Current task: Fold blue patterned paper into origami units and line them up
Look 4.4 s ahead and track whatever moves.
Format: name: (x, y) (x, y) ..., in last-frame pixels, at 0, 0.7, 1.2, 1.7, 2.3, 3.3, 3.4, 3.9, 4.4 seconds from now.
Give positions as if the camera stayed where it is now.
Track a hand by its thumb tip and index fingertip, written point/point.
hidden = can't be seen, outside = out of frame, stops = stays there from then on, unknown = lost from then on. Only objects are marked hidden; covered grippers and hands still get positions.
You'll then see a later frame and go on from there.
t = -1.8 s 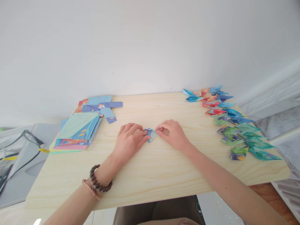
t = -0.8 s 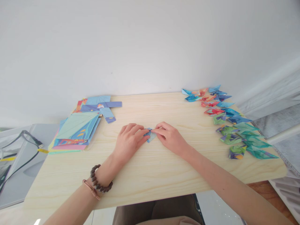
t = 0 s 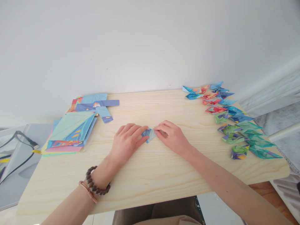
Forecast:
left hand: (146, 137)/(147, 128) (147, 132)/(147, 129) (148, 134)/(147, 132) (149, 134)/(149, 134) (149, 135)/(148, 131) (146, 138)/(145, 135) (146, 139)/(144, 134) (145, 138)/(145, 136) (146, 140)/(148, 135)
right hand: (158, 131)/(154, 131) (154, 132)/(155, 131) (155, 132)/(156, 137) (156, 132)/(156, 136) (153, 135)/(158, 140) (154, 136)/(155, 131) (156, 138)/(153, 128) (157, 137)/(154, 135) (156, 135)/(155, 136)

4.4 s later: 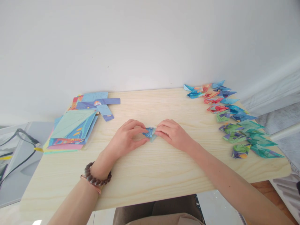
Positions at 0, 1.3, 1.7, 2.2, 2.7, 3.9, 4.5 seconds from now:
left hand: (147, 138)/(149, 133) (147, 135)/(150, 131) (145, 129)/(145, 126) (147, 129)/(146, 127) (146, 129)/(151, 127) (143, 132)/(153, 127) (147, 134)/(151, 126)
right hand: (157, 133)/(156, 134) (157, 130)/(158, 131) (158, 128)/(158, 130) (157, 126)/(160, 129) (157, 127)/(160, 130) (158, 127)/(157, 125) (158, 131)/(153, 128)

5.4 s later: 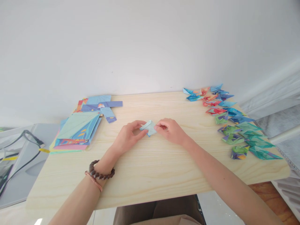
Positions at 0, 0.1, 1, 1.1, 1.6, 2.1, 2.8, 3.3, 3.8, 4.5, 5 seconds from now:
small blue patterned folded paper: (150, 128) (151, 130) (150, 132) (150, 133) (149, 134) (149, 133) (148, 132) (148, 134) (147, 133) (148, 137) (144, 132)
left hand: (147, 131)/(147, 124) (147, 131)/(147, 128) (147, 132)/(146, 130) (147, 132)/(147, 131) (141, 135)/(148, 133) (140, 136)/(147, 134) (144, 135)/(145, 128) (144, 134)/(145, 132) (144, 132)/(144, 134) (147, 136)/(146, 138) (149, 136)/(146, 135)
right hand: (156, 128)/(158, 132) (156, 129)/(159, 133) (155, 132)/(155, 131) (155, 132)/(154, 130) (159, 131)/(155, 133) (159, 132)/(153, 134) (152, 133)/(151, 129) (153, 133)/(153, 132) (152, 132)/(152, 131) (151, 133)/(154, 137) (150, 130)/(153, 134)

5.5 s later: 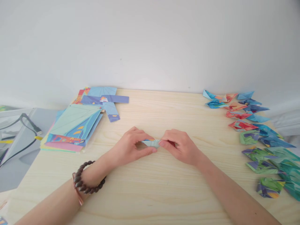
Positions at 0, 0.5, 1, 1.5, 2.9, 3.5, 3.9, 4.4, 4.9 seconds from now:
small blue patterned folded paper: (152, 144) (153, 142) (156, 142) (155, 140) (154, 135) (155, 136) (154, 142) (160, 142) (160, 144)
left hand: (154, 150)/(155, 145) (156, 149)/(155, 138) (157, 138)/(157, 144) (158, 143)/(156, 146) (157, 139)/(157, 133) (158, 143)/(154, 137) (157, 143)/(153, 142) (160, 147)/(158, 140) (159, 144)/(160, 134)
right hand: (161, 144)/(164, 148) (162, 143)/(165, 151) (163, 141)/(168, 149) (164, 140)/(173, 152) (162, 141)/(160, 139) (159, 144)/(161, 135) (161, 142)/(162, 143) (163, 142)/(163, 146) (166, 144)/(166, 149)

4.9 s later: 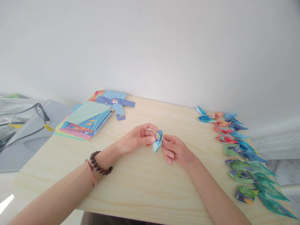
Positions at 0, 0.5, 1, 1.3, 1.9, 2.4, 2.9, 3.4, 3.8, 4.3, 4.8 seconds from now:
small blue patterned folded paper: (157, 141) (158, 136) (158, 134) (158, 132) (157, 132) (158, 132) (156, 137) (156, 141) (155, 141) (157, 138) (156, 135)
left hand: (157, 140)/(158, 133) (156, 144)/(156, 133) (156, 137)/(157, 129) (156, 138)/(158, 125) (155, 139)/(154, 131) (153, 138)/(158, 133) (152, 139)/(155, 140) (155, 145)/(153, 144) (156, 148)/(156, 145) (157, 145)/(155, 143) (157, 140)/(151, 134)
right hand: (162, 141)/(162, 146) (164, 138)/(163, 144) (165, 133)/(167, 142) (163, 134)/(162, 137) (162, 139)/(160, 137) (164, 138)/(159, 134) (160, 143)/(158, 141) (160, 143)/(159, 146) (159, 143)/(157, 144) (161, 142)/(159, 142) (160, 138)/(158, 137)

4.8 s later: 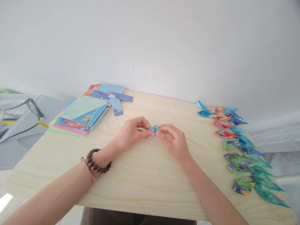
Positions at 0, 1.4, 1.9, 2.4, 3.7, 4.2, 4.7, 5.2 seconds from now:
left hand: (156, 135)/(150, 129) (155, 134)/(153, 131) (155, 131)/(153, 134) (155, 133)/(155, 131) (155, 131)/(154, 128) (155, 132)/(157, 131) (156, 130)/(159, 131) (156, 132)/(158, 125)
right hand: (159, 133)/(157, 133) (158, 133)/(158, 132) (156, 135)/(157, 133) (159, 132)/(160, 129) (157, 134)/(156, 136) (158, 134)/(157, 131) (161, 131)/(160, 132) (162, 129)/(164, 129)

